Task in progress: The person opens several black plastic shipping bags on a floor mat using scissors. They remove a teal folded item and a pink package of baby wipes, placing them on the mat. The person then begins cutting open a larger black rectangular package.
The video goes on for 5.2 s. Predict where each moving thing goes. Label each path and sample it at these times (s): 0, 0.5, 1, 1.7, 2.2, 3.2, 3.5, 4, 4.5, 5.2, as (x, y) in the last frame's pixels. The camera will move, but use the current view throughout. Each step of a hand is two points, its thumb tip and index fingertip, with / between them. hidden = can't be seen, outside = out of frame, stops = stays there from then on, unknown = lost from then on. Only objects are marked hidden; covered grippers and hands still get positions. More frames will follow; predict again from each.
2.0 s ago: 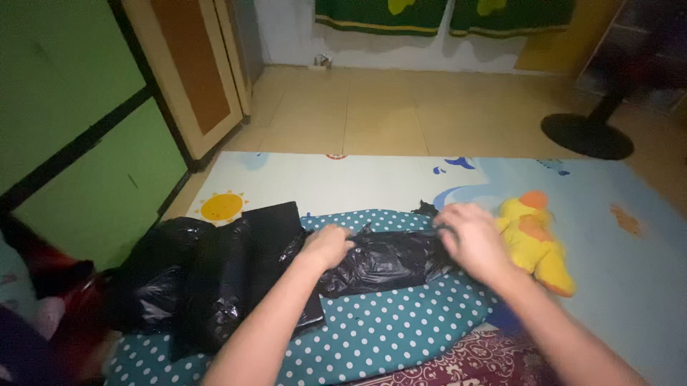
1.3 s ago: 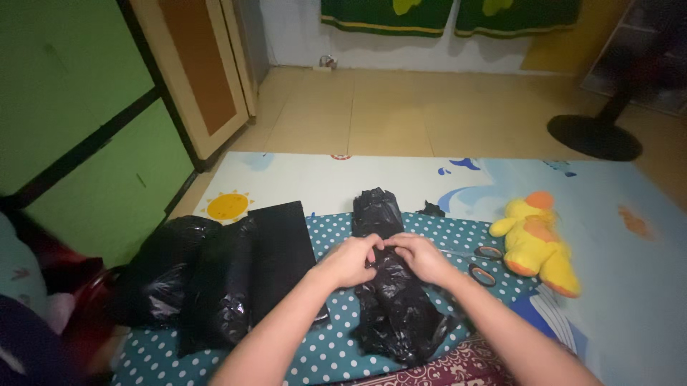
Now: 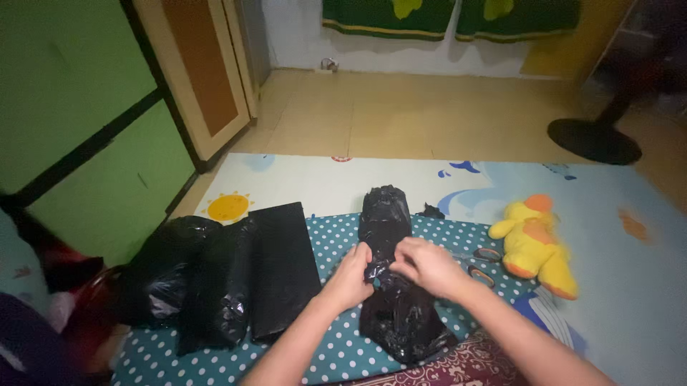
black plastic wrapping bag: (393, 276) (399, 260) (395, 259) (399, 260) (393, 263) (414, 261) (405, 269) (404, 267) (411, 262) (392, 249)
teal ribbed folded item: hidden (386, 263) hidden hidden (401, 267) (408, 264) (409, 281) (403, 275) (404, 273) (405, 268)
left hand: (367, 281)/(367, 258) (370, 265)/(373, 258) (352, 258)/(359, 246) (371, 273)/(364, 261) (373, 263)/(363, 257) (365, 267)/(358, 267) (382, 256)/(372, 239) (361, 228)/(353, 224) (350, 226)/(356, 203) (325, 213)/(322, 186)
right hand: (394, 268)/(404, 261) (400, 255)/(400, 253) (415, 251)/(414, 252) (401, 264)/(390, 251) (394, 252)/(400, 243) (437, 208)/(439, 209) (417, 212)/(413, 216) (431, 202)/(429, 210) (427, 218)/(442, 192) (431, 303)/(414, 249)

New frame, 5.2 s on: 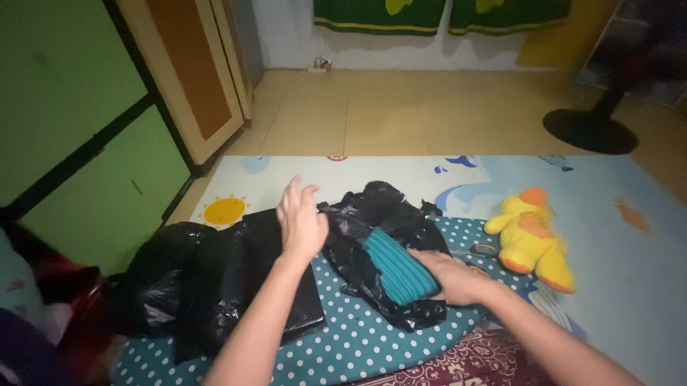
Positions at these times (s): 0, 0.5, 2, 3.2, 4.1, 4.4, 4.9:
black plastic wrapping bag: (386, 249) (373, 244) (370, 239) (370, 239) (384, 251) stops
teal ribbed folded item: (399, 267) (374, 252) stops
black and orange scissors: (480, 252) hidden (461, 276) (450, 315) (515, 305) (472, 278) (442, 248)
left hand: (318, 214)/(313, 187) (383, 299)/(382, 236) (421, 312)/(409, 294) (428, 307)/(434, 301) (426, 328)/(418, 324) (410, 289)/(414, 259) (351, 312)/(343, 232)
right hand: (426, 302)/(409, 248) (443, 276)/(420, 231) (465, 286)/(465, 253) (446, 313)/(444, 325) (524, 285)/(492, 301) (473, 258)/(456, 264) (435, 259)/(448, 238)

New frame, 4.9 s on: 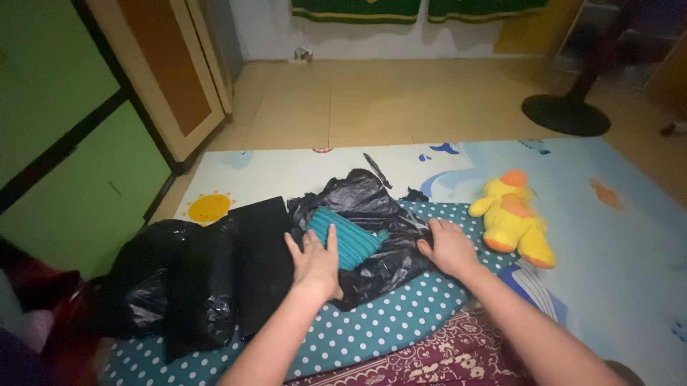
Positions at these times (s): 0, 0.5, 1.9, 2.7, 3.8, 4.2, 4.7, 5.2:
black plastic wrapping bag: (367, 238) (374, 242) (363, 257) (364, 268) (363, 271) (365, 264) (377, 270) (388, 268)
black and orange scissors: (425, 234) (441, 247) (430, 245) (382, 221) (351, 207) (434, 224) (446, 227) (414, 210)
left hand: (338, 301)/(327, 223) (329, 251)/(307, 217) (308, 217)/(300, 204) (282, 216)/(282, 207) (265, 221)/(270, 210) (276, 237)/(276, 225) (312, 237)/(309, 238) (322, 217)/(315, 219)
right hand: (419, 244)/(431, 224) (440, 249)/(446, 232) (438, 243)/(437, 228) (382, 215)/(372, 222) (347, 196)/(340, 214) (436, 230)/(440, 219) (454, 229)/(446, 219) (412, 223)/(403, 207)

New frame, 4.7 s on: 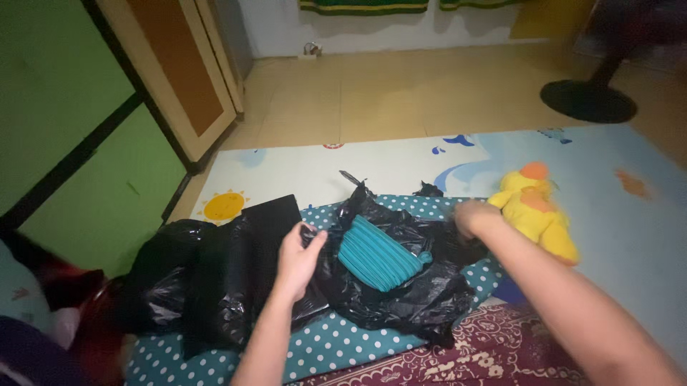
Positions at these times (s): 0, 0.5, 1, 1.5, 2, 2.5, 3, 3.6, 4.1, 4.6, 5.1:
black plastic wrapping bag: (389, 268) (401, 266) (391, 256) (390, 255) (388, 257) (386, 274) (379, 274) (386, 270) (367, 279) (333, 285) (342, 286)
teal ribbed folded item: (379, 254) (379, 254) (379, 254) (379, 254) (379, 254) (379, 254) (379, 254) (379, 254) (366, 254) (451, 225) (445, 220)
black and orange scissors: (459, 223) (428, 205) (348, 255) (332, 247) (328, 243) (364, 224) (422, 239) (448, 228) (433, 239) stops
left hand: (323, 236)/(319, 237) (332, 216)/(325, 218) (308, 217)/(302, 219) (307, 222)/(300, 223) (295, 225)/(288, 224) (278, 223)/(269, 217) (308, 234)/(299, 223) (334, 269)/(323, 209) (324, 238)/(325, 210) (304, 205)/(287, 200) (315, 217)/(313, 195)
right hand: (468, 224)/(460, 214) (424, 219)/(414, 203) (339, 246)/(334, 264) (331, 234)/(320, 255) (318, 236)/(320, 249) (368, 210)/(350, 239) (419, 241)/(425, 252) (456, 238)/(460, 228) (370, 280)/(368, 226) (447, 228)/(460, 206) (431, 244)/(424, 234)

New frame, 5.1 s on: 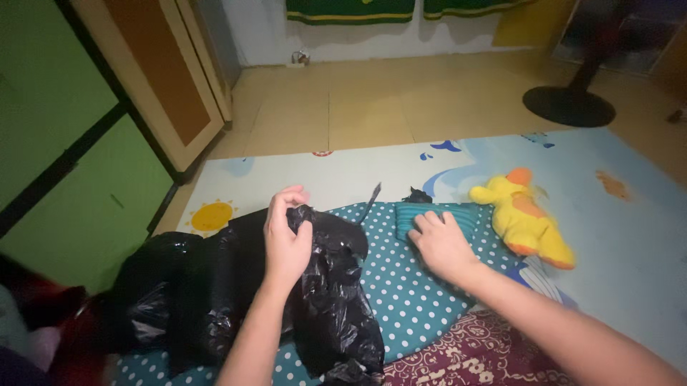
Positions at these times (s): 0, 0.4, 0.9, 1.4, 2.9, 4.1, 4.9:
black plastic wrapping bag: (333, 292) (346, 325) (355, 324) (390, 235) (376, 239) (429, 188) hidden
teal ribbed folded item: (434, 222) (424, 218) (455, 227) (462, 229) stops
left hand: (304, 222)/(301, 201) (378, 256)/(380, 239) (385, 257)/(388, 244) (360, 198)/(364, 188) (321, 210)/(321, 175) (332, 227)/(340, 214) (211, 255)/(182, 242)
right hand: (421, 246)/(414, 236) (433, 241)/(419, 192) (437, 229)/(446, 194) (399, 189)/(373, 182) (355, 235)/(354, 229) (444, 176)/(428, 155) (275, 287)/(263, 255)

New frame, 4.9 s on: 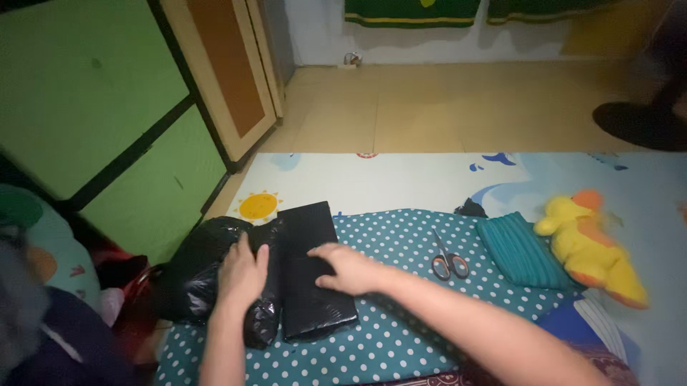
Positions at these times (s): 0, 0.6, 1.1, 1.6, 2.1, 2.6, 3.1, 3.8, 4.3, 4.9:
soft black plastic parcel: (255, 285) (309, 261) (399, 257) (411, 278) (414, 291) (405, 297) stops
left hand: (265, 244)/(241, 229) (324, 272)/(301, 224) (403, 263)/(374, 199) (413, 269)/(374, 228) (381, 237)/(378, 241) (389, 241)/(384, 245) (384, 242)/(382, 244) (386, 238)/(384, 249) stops
right hand: (321, 283)/(312, 251) (325, 254)/(324, 242) (425, 224)/(419, 214) (419, 233)/(419, 201) (406, 245)/(390, 236) (394, 242)/(395, 238) (383, 242)/(388, 249) (397, 248)/(398, 247) (395, 258)/(395, 255) (387, 254)/(392, 253)

